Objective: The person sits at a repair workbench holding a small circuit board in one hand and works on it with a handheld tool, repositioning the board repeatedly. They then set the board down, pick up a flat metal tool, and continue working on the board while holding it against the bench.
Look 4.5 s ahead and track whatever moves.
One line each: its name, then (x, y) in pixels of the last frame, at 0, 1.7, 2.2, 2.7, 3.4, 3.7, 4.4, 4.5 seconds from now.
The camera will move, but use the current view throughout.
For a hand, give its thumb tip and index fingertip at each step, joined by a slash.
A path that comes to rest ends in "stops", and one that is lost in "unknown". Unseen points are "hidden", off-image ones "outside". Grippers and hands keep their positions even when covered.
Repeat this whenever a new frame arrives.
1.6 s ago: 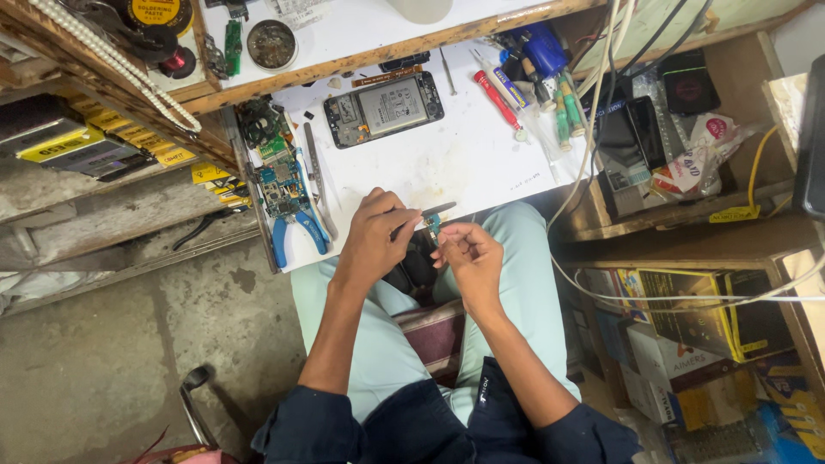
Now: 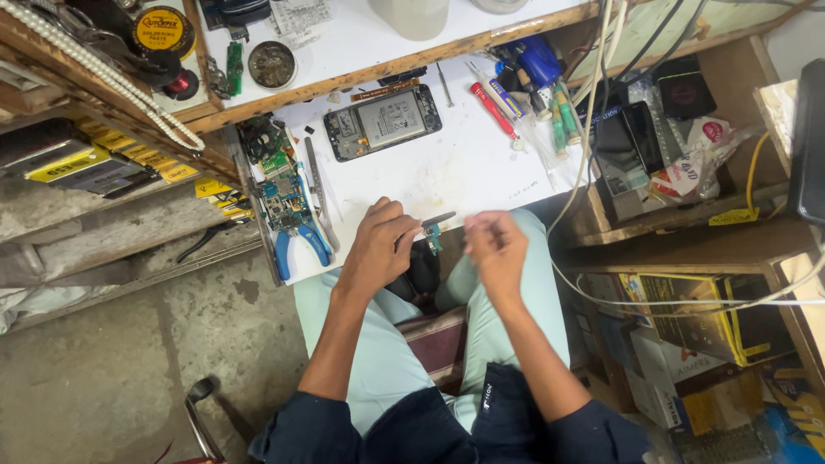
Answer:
yellow and black hot air gun: hidden hidden (720, 6) (549, 242) (533, 272) (542, 268) (594, 234) (581, 251)

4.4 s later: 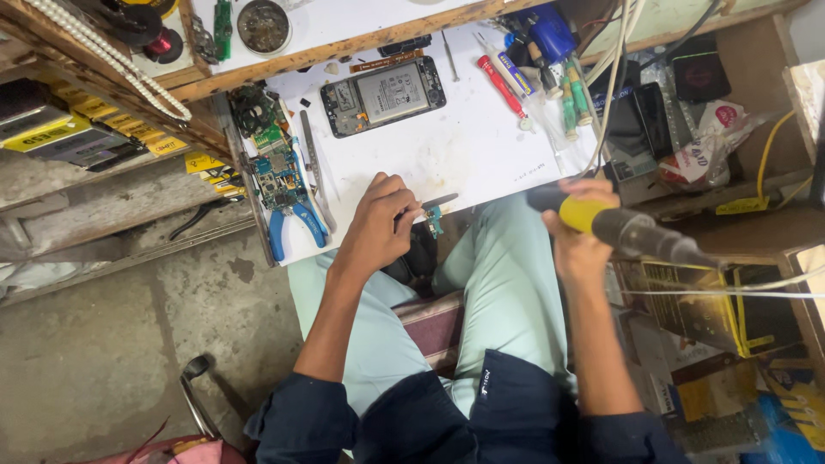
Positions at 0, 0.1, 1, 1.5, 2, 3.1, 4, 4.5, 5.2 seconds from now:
yellow and black hot air gun: (598, 220) (584, 237) (440, 238) (435, 233) stops
right hand: (537, 216)/(576, 198) (520, 227)/(555, 213) (416, 235)/(425, 220) (407, 237)/(421, 222) (401, 235)/(409, 222) stops

